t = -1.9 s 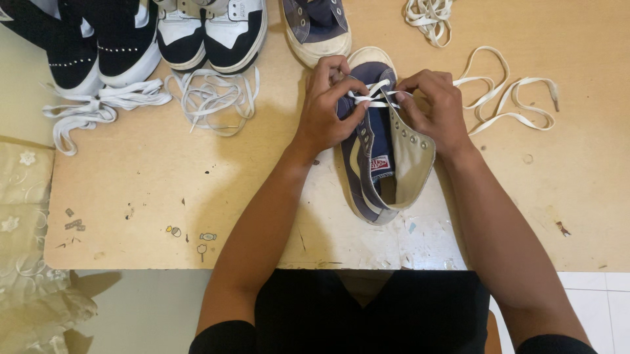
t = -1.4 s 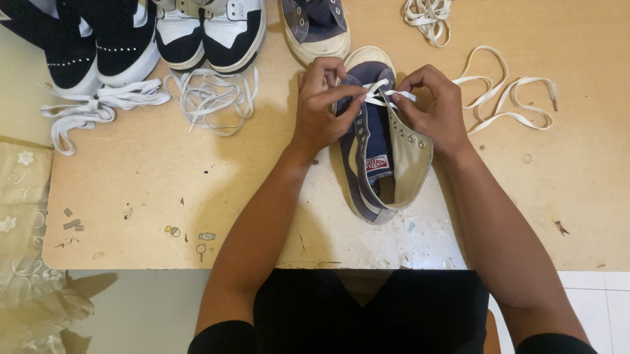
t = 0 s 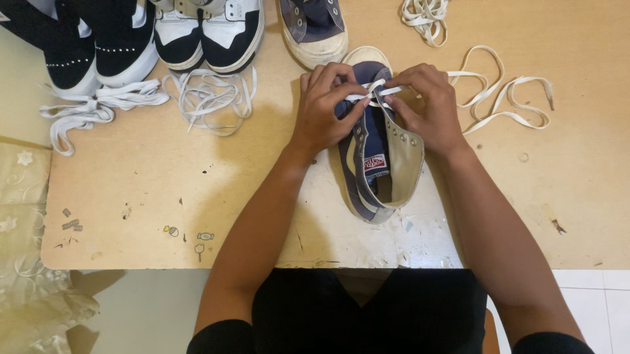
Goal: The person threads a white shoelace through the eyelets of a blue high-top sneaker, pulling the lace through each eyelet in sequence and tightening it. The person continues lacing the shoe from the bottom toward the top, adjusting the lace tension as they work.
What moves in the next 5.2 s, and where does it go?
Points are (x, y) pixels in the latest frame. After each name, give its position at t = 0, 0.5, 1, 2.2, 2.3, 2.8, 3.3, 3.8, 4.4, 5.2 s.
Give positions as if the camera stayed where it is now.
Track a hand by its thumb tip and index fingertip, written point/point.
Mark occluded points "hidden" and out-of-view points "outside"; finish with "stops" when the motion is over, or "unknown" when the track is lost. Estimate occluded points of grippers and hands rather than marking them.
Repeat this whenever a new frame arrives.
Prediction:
left hand: (367, 104)/(365, 94) (367, 100)/(365, 93) (361, 103)/(356, 96) (370, 105)/(366, 99) (370, 105)/(365, 95) (370, 107)/(370, 101) (369, 108)/(373, 102) (365, 106)/(361, 99) (360, 103)/(353, 96) (351, 108)/(355, 92)
right hand: (387, 101)/(389, 86) (394, 97)/(390, 94) (388, 101)/(391, 89) (388, 102)/(387, 90) (389, 102)/(387, 91) (389, 100)/(388, 90) (395, 107)/(391, 102) (389, 91)/(398, 101) (393, 96)/(396, 99) (426, 88)/(429, 94)

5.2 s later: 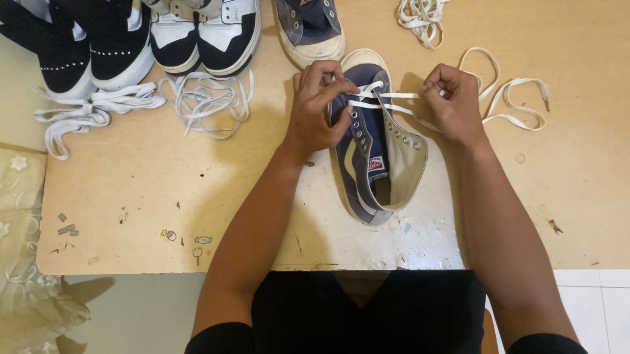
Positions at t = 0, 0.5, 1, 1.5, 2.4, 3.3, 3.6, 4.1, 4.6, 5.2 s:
blue high-top sneaker: (374, 139) (373, 138) (371, 138) (370, 139) (364, 140) (364, 140) (369, 140) (362, 140) stops
white shoelace: (379, 96) (381, 97) (388, 97) (390, 98) (406, 97) (404, 93) (394, 98) (362, 99) (358, 100) (355, 100)
left hand: (349, 109)/(353, 94) (350, 113)/(352, 100) (349, 110)/(352, 98) (350, 104)/(355, 85) (410, 94)/(403, 91) (394, 80)/(390, 83) (348, 104)/(375, 95) (335, 126)/(332, 134) (328, 141)/(332, 138) (328, 142)/(334, 140)
right hand: (424, 89)/(427, 95) (448, 68)/(452, 84) (502, 64)/(511, 61) (511, 48)/(514, 42) (444, 57)/(455, 36) (543, 42)/(542, 28) (534, 32)/(529, 26) (363, 113)/(359, 104) (353, 122)/(354, 116) (368, 127)/(366, 126)

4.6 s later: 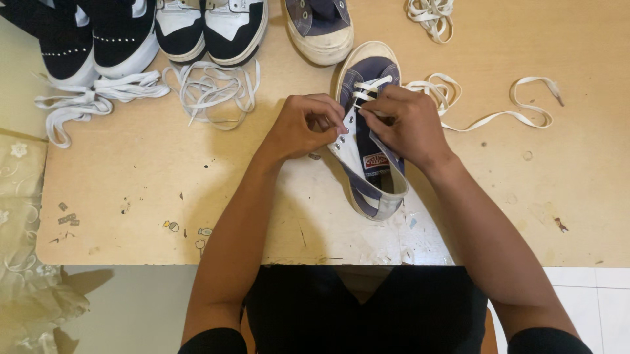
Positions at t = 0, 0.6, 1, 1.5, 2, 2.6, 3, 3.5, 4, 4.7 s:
left hand: (338, 133)/(342, 131) (338, 135)/(344, 132) (352, 110)/(350, 98) (317, 108)/(313, 104) (323, 105)/(321, 101) (345, 113)/(345, 100) (338, 122)/(331, 121) (314, 110)/(303, 113) (340, 111)/(335, 113) (351, 113)/(342, 110)
right hand: (364, 114)/(364, 109) (378, 120)/(376, 119) (369, 112)/(362, 109) (387, 103)/(385, 98) (413, 129)/(383, 101) (443, 123)/(412, 117) (437, 112)/(413, 102) (386, 107)/(382, 94) (384, 101)/(382, 87) (389, 99)/(393, 86)

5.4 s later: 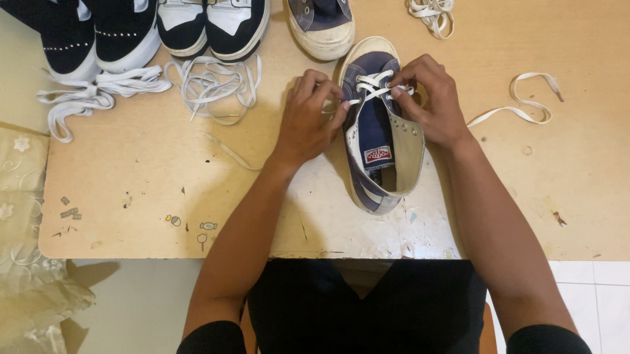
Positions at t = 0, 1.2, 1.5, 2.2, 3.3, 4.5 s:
left hand: (346, 105)/(339, 97) (346, 105)/(341, 101) (331, 111)/(324, 113) (349, 108)/(342, 104) (356, 108)/(352, 97) (351, 105)/(346, 102)
right hand: (395, 92)/(396, 86) (393, 91)/(397, 84) (406, 79)/(401, 80) (409, 76)/(402, 80) (389, 89)/(381, 80) (370, 113)/(365, 97)

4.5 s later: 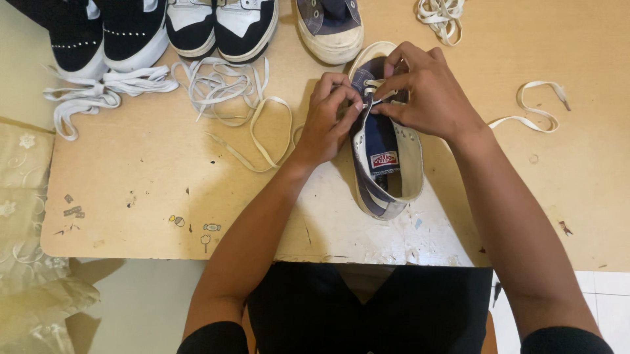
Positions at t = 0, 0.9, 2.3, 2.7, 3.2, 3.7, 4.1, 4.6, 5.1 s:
white shoelace: (371, 93) (379, 92) (381, 90) (385, 92) (390, 89) (387, 88) (385, 90) (387, 92) (378, 91)
left hand: (360, 106)/(356, 102) (357, 114)/(354, 113) (350, 125)/(362, 124) (354, 98)/(368, 78) (378, 106)/(376, 113) (364, 97)/(359, 105) (375, 100)/(379, 97) (355, 122)/(356, 114) (355, 121)/(355, 115)
right hand: (379, 114)/(375, 98) (392, 116)/(407, 104) (538, 50)/(520, 37) (418, 62)/(416, 31) (481, 2)/outside (595, 8)/(582, 2) outside (439, 54)/(437, 50) (389, 113)/(386, 108)

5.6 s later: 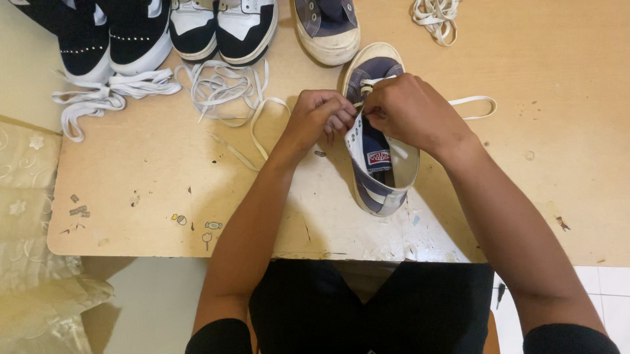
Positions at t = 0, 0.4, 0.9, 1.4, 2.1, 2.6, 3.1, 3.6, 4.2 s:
white shoelace: (365, 92) (367, 96) (369, 99) (370, 98) (377, 92) (378, 91) (375, 91) (365, 91) (289, 97)
left hand: (343, 103)/(354, 110) (350, 108)/(349, 112) (316, 114)/(310, 112) (352, 117)/(346, 112) (346, 112)/(340, 102) (340, 108)/(334, 104) (310, 88)/(303, 106) (229, 90)/(229, 74) (188, 54)/(201, 31)
right hand: (372, 117)/(366, 110) (372, 105)/(376, 99) (381, 117)/(378, 106) (385, 114)/(379, 106) (505, 49)/(545, 29) (421, 77)/(425, 75) (396, 94)/(389, 77) (384, 86)/(374, 70) (300, 102)/(298, 102)

